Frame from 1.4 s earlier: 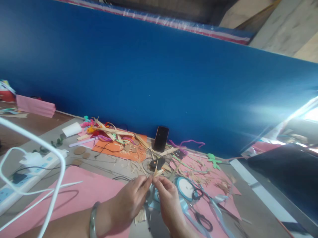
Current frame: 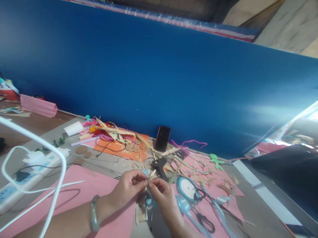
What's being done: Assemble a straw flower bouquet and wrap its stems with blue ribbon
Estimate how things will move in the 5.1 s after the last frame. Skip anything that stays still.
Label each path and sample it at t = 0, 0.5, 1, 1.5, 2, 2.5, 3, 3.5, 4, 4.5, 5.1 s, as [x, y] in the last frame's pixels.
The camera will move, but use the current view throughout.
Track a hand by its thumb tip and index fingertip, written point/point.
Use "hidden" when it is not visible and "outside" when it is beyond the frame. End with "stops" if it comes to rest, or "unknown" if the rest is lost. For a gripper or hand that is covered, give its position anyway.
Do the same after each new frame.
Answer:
left hand: [149, 183]/[146, 181] [147, 183]/[147, 182] [146, 183]/[147, 180] [149, 180]/[146, 186] [148, 181]/[144, 185] [148, 183]/[145, 190] [150, 183]/[148, 188] [149, 182]/[148, 191] [150, 183]/[147, 188] [151, 185]/[149, 186] [151, 183]/[146, 186]
right hand: [148, 182]/[147, 185] [148, 181]/[148, 186] [148, 181]/[147, 186] [150, 179]/[148, 185] [149, 179]/[149, 184] [149, 183]/[149, 185] [149, 183]/[149, 189] [147, 182]/[148, 187] [148, 186]/[148, 192] stops

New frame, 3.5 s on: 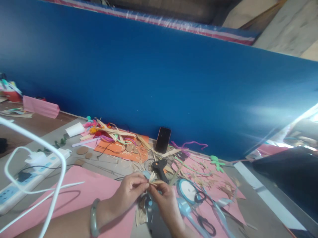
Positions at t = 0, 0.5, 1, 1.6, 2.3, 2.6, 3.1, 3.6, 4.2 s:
straw flower bouquet: [152, 179] [152, 181] [151, 180] [150, 180] [150, 180] [149, 180] [148, 178] [145, 176] [145, 177]
light blue ribbon: [151, 202] [151, 202] [151, 201] [151, 202] [152, 202] [151, 202] [151, 201] [151, 188] [152, 191]
left hand: [149, 183]/[148, 192] [150, 184]/[147, 190] [151, 187]/[149, 188] [151, 185]/[146, 188] [150, 189]/[146, 185] [151, 188]/[145, 192] [149, 183]/[145, 185] stops

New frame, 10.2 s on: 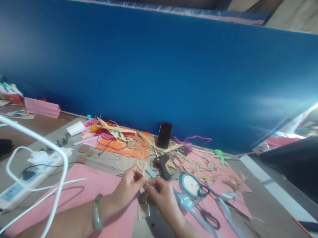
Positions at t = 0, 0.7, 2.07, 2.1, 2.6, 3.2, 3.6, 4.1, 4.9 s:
left hand: [147, 177]/[140, 180] [146, 178]/[139, 173] [149, 176]/[143, 181] [149, 176]/[143, 181] [148, 178]/[142, 179] [150, 179]/[149, 182] [150, 179]/[145, 184] [148, 178]/[142, 181] [150, 178]/[144, 184]

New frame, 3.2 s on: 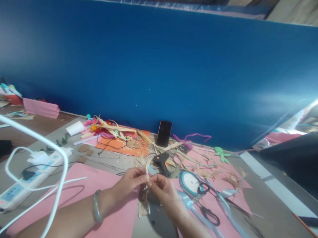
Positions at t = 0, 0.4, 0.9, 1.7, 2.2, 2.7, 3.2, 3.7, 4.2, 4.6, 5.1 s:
straw flower bouquet: [146, 168] [146, 168] [143, 168] [145, 168] [144, 167] [144, 167] [142, 167] [142, 166] [139, 161] stops
light blue ribbon: [151, 178] [151, 178] [150, 178] [150, 180] [149, 178] [149, 178] [149, 178] [149, 177] [157, 185] [155, 183] [152, 185]
black hot glue gun: [162, 161] [162, 161] [162, 161] [162, 161] [162, 161] [162, 161] [162, 161] [162, 161] [161, 161] [170, 156] [167, 175]
left hand: [150, 177]/[149, 180] [150, 177]/[145, 181] [148, 176]/[142, 179] [150, 176]/[144, 182] [149, 175]/[142, 179] [149, 176]/[143, 180] [148, 176]/[144, 179] [147, 172]/[143, 175] [145, 167]/[140, 169] [144, 167]/[140, 166] [142, 166]/[139, 165]
right hand: [147, 180]/[149, 187] [147, 180]/[149, 187] [145, 181]/[147, 187] [146, 182]/[150, 187] [148, 179]/[150, 187] [147, 180]/[150, 187] [150, 180]/[150, 186] [152, 177]/[151, 179] [164, 169]/[165, 164] [172, 164]/[171, 158] [164, 182]/[165, 185]

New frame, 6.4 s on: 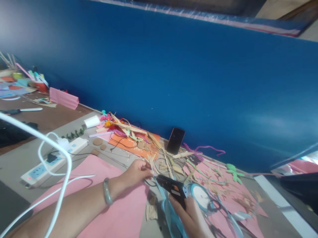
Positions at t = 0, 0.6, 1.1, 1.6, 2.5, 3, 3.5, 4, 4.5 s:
right hand: [169, 193]/[171, 203] [168, 194]/[175, 208] [169, 195]/[175, 209] [169, 194]/[174, 207] [169, 195]/[174, 211] stops

